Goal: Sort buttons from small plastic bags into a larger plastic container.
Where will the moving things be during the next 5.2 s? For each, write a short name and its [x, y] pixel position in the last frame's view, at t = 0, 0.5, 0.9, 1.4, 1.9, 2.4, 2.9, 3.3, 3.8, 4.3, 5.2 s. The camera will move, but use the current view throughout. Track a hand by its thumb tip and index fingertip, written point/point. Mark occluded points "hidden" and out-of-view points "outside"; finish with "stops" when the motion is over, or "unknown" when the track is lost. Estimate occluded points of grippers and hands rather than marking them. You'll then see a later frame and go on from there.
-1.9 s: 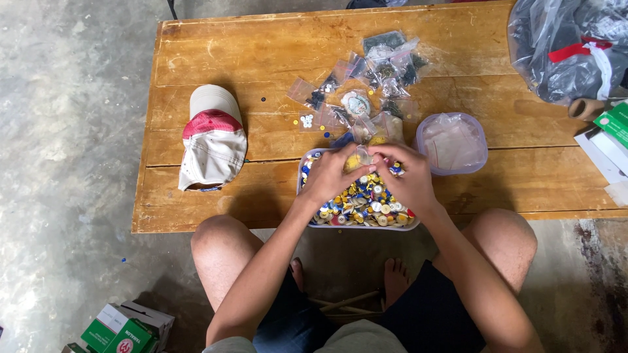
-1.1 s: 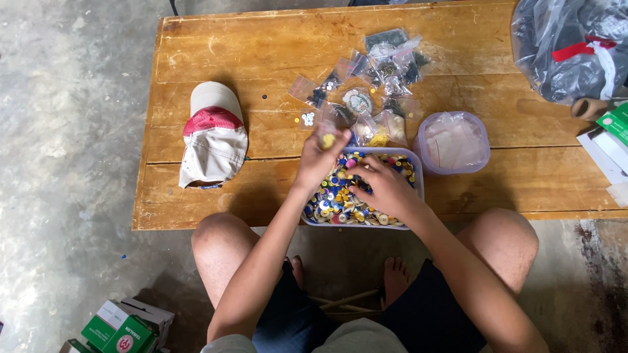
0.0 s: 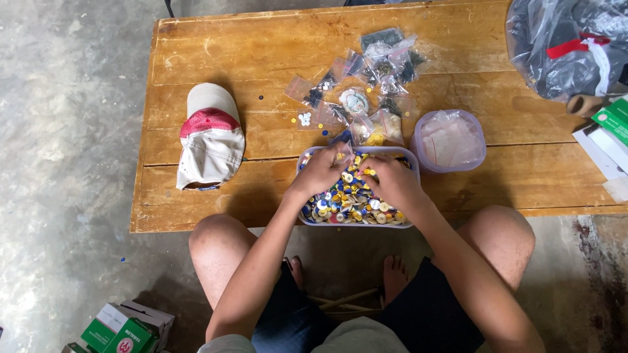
small clear bag of yellow buttons: [342, 154] [341, 154] [343, 153] [346, 157] [341, 160] [335, 161] [341, 168] [344, 163] [341, 156] [342, 157] [348, 167]
left hand: [353, 158]/[356, 155] [352, 159]/[354, 156] [355, 158]/[354, 160] [359, 160]/[351, 166] [355, 143]/[355, 150] [348, 165]/[337, 165] [350, 175]/[344, 173] [352, 170]/[348, 171] [355, 160]/[354, 161] [356, 162]/[356, 160] [368, 177]/[352, 179]
right hand: [364, 180]/[363, 171] [373, 174]/[365, 167] [370, 171]/[364, 165] [368, 171]/[366, 165] [350, 187]/[351, 177] [369, 175]/[367, 172] [358, 193]/[359, 187] [363, 173]/[358, 168] [363, 169]/[363, 157] [363, 166]/[362, 156] [358, 165]/[353, 158]

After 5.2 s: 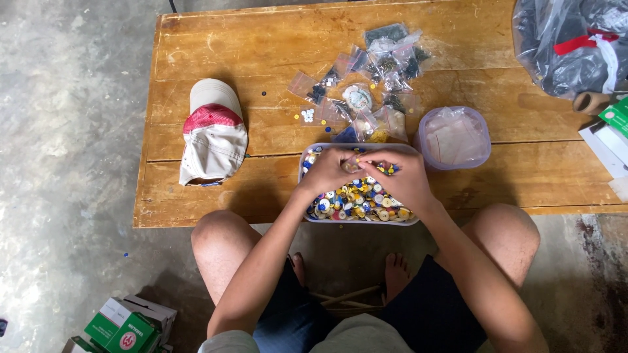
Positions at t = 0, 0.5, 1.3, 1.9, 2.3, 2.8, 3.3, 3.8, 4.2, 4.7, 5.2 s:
small clear bag of yellow buttons: [351, 164] [356, 156] [340, 138] [322, 131] [326, 124] [329, 129] [327, 135] [332, 135] [349, 149] [343, 148] [351, 155]
small yellow button: hidden hidden hidden hidden hidden hidden hidden hidden [363, 163] [364, 156] [369, 148]
left hand: [371, 174]/[355, 176] [371, 162]/[369, 155] [341, 122]/[348, 125] [315, 114]/[325, 123] [337, 127]/[331, 116] [337, 136]/[328, 124] [336, 119]/[334, 126] [343, 135]/[339, 137] [366, 159]/[356, 152] [363, 153]/[364, 154] [365, 169]/[362, 150]
right hand: [361, 162]/[357, 155] [372, 152]/[373, 148] [367, 173]/[368, 165] [345, 183]/[333, 173] [367, 174]/[369, 173] [369, 178]/[366, 177] [368, 189]/[368, 183] [366, 189]/[365, 187] [363, 165]/[362, 158] [365, 164]/[364, 150] [366, 155]/[369, 139]

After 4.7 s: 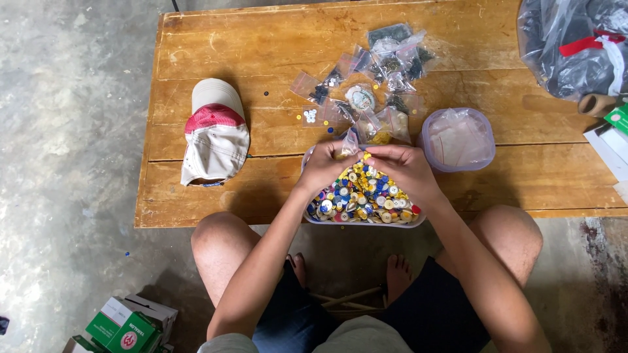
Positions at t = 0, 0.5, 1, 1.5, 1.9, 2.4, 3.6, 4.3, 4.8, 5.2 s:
small clear bag of yellow buttons: [346, 148] [354, 155] [356, 157] [356, 157] [343, 151] [341, 146] [346, 157] [351, 174] [352, 169] [342, 159]
left hand: [366, 154]/[367, 154] [367, 170]/[365, 150] [364, 171]/[362, 158] [364, 171]/[362, 157] [357, 137]/[349, 138] [345, 128]/[345, 131] [347, 166]/[353, 161] [341, 182]/[347, 172] [349, 181]/[353, 168] [347, 167]/[349, 162]
right hand: [367, 164]/[367, 150] [369, 156]/[372, 139] [371, 157]/[365, 150] [372, 157]/[367, 141] [379, 151]/[378, 140] [375, 173]/[376, 167] [363, 179]/[361, 169] [361, 182]/[359, 179] [360, 174]/[359, 167] [367, 168]/[366, 157]

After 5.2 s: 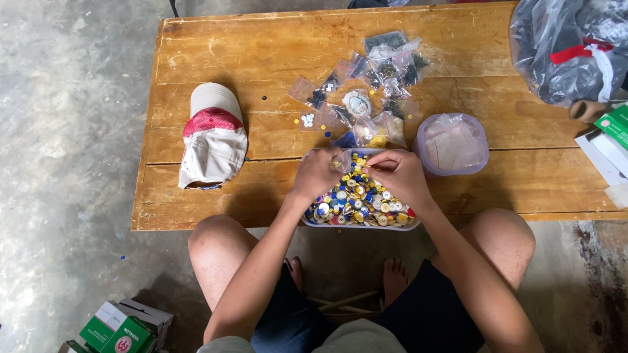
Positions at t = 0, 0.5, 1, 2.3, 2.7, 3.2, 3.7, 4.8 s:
small clear bag of yellow buttons: [341, 164] [345, 172] [338, 163] [348, 176] [344, 168] [341, 154] [338, 155] [344, 158]
small yellow button: hidden hidden hidden hidden [364, 174] [362, 160] stops
left hand: [346, 171]/[347, 166] [338, 180]/[346, 170] [329, 171]/[337, 160] [334, 178]/[341, 175] [344, 178]/[346, 172] [357, 157]/[356, 155] [351, 163]/[352, 145] [364, 164]/[363, 156]
right hand: [365, 172]/[364, 162] [365, 173]/[367, 167] [358, 175]/[352, 167] [358, 181]/[357, 176] [356, 181]/[354, 171] [363, 167]/[362, 156] stops

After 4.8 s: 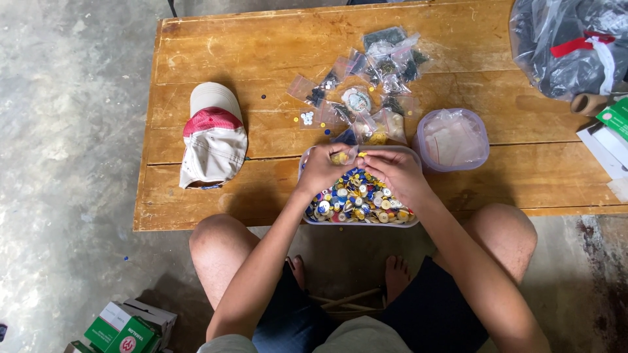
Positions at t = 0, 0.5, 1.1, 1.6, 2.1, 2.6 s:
right hand: [364, 162]/[362, 150] [362, 164]/[362, 152] [372, 160]/[363, 151] [366, 158]/[366, 147] [361, 163]/[360, 150] [373, 150]/[370, 140]

